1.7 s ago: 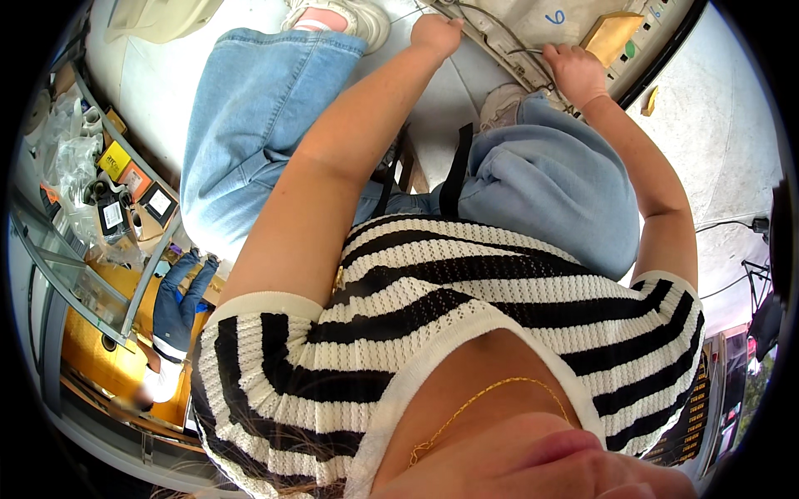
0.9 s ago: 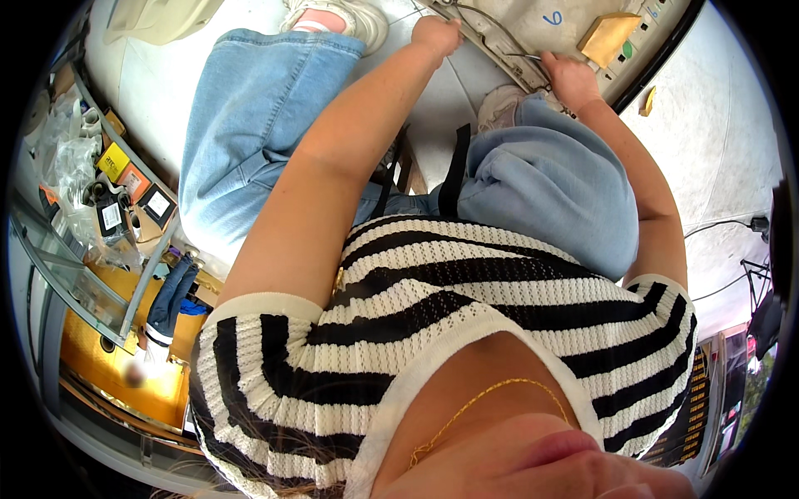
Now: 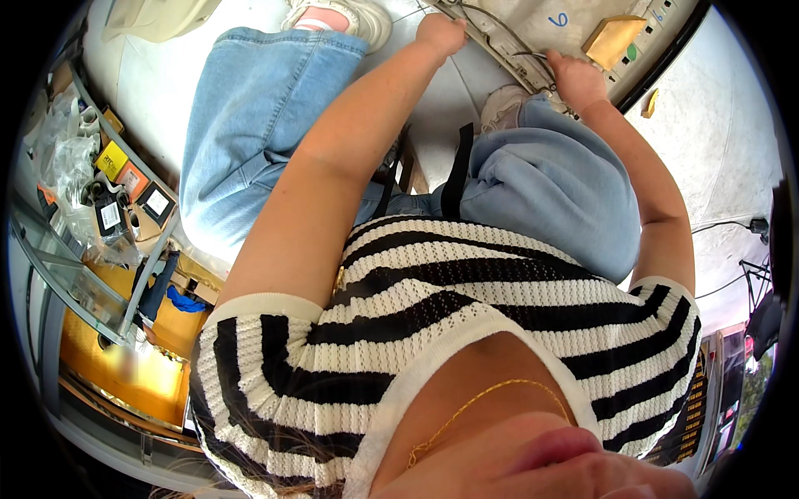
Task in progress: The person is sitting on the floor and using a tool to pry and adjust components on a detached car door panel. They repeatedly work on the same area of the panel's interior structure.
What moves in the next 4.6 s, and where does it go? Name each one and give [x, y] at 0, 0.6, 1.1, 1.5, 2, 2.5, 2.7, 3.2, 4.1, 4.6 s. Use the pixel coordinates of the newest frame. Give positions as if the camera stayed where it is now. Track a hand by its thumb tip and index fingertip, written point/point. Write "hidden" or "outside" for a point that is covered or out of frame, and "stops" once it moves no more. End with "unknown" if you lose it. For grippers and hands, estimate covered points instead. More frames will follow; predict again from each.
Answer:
slim metal pry tool: [538, 55] [537, 69] [536, 69] [536, 68] [535, 70] [533, 74] [533, 72] [537, 72] stops
right hand: [560, 68]/[556, 63] [550, 94]/[551, 87] [550, 92]/[551, 86] [555, 87]/[554, 81] [551, 95]/[550, 87] [546, 99]/[548, 92] [548, 96]/[549, 89] [552, 92]/[553, 86] [538, 94]/[547, 97] [544, 96]/[550, 93]

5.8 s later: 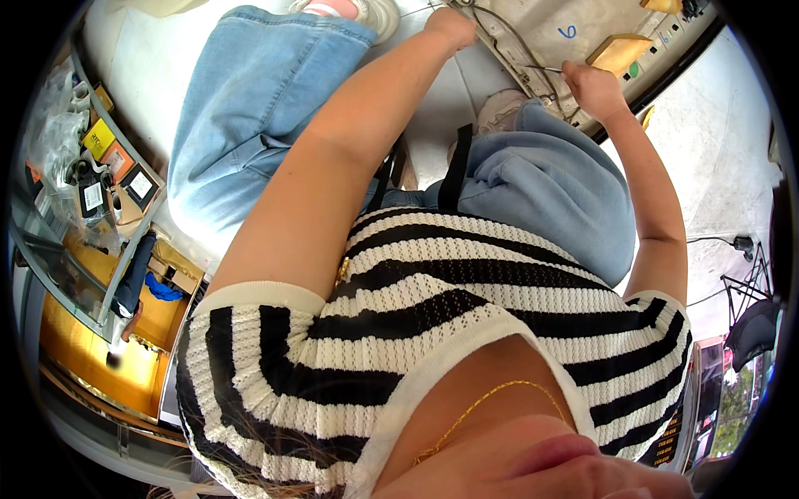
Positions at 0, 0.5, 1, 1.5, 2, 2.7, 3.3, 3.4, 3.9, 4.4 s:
slim metal pry tool: [553, 70] [539, 58] [536, 57] [529, 60] [531, 63] [532, 71] [529, 75] [530, 76] [536, 84] [529, 61]
left hand: [474, 27]/[467, 40] [472, 26]/[462, 41] [464, 30]/[453, 36] [462, 32]/[452, 35] [460, 32]/[453, 33] stops
right hand: [565, 74]/[570, 73] [553, 61]/[559, 60] [554, 60]/[555, 57] [555, 70]/[547, 62] [553, 77]/[549, 71] [539, 86]/[546, 87] [533, 90]/[544, 92] [533, 91]/[543, 94] [539, 96]/[549, 99] [539, 68]/[548, 69]

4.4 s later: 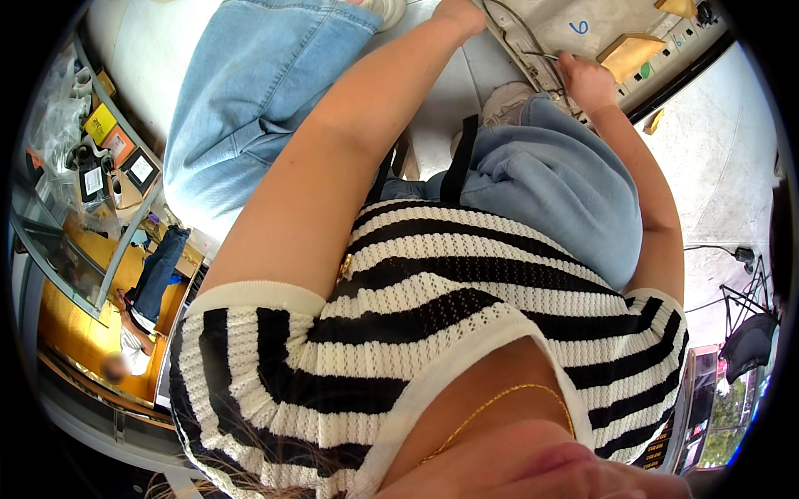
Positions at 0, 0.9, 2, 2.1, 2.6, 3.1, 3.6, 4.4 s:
slim metal pry tool: [549, 56] [557, 65] [553, 61] [552, 59] [547, 50] [551, 71] [547, 74] [540, 78]
right hand: [560, 65]/[569, 66] [564, 73]/[572, 74] [564, 67]/[570, 68] [563, 65]/[570, 67] [563, 55]/[567, 53] [556, 84]/[563, 87] [549, 87]/[557, 93] [544, 86]/[549, 93]

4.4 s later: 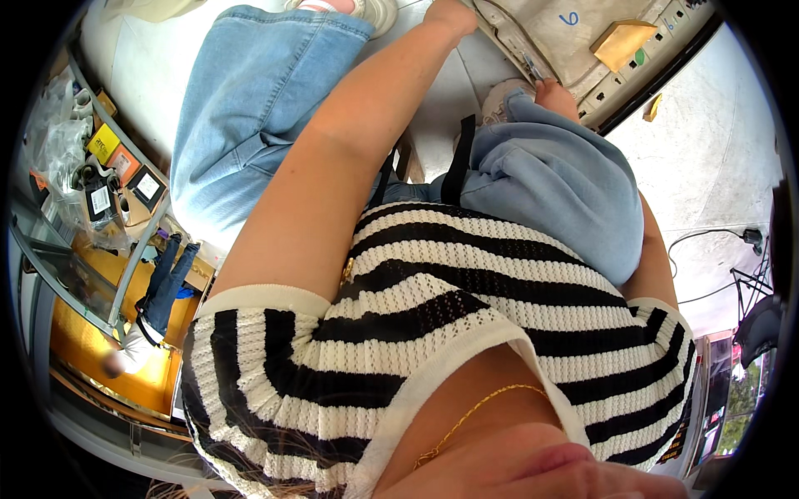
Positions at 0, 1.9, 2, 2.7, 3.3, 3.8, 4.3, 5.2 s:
slim metal pry tool: [532, 75] [549, 59] stops
right hand: [537, 82]/[542, 89] [555, 63]/[565, 68] [555, 62]/[564, 67] [556, 61]/[567, 64] [555, 61]/[566, 64] [550, 60]/[563, 64] [554, 71]/[564, 73] [553, 68]/[564, 71]

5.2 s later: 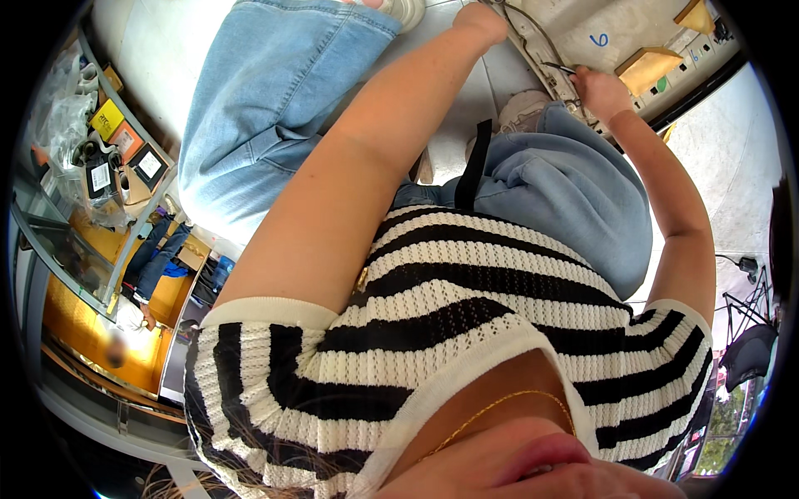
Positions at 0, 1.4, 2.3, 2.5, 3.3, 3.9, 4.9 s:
right hand: [574, 77]/[584, 81] [587, 90]/[596, 91] [573, 71]/[583, 78] [573, 70]/[583, 74] [578, 79]/[587, 83] stops

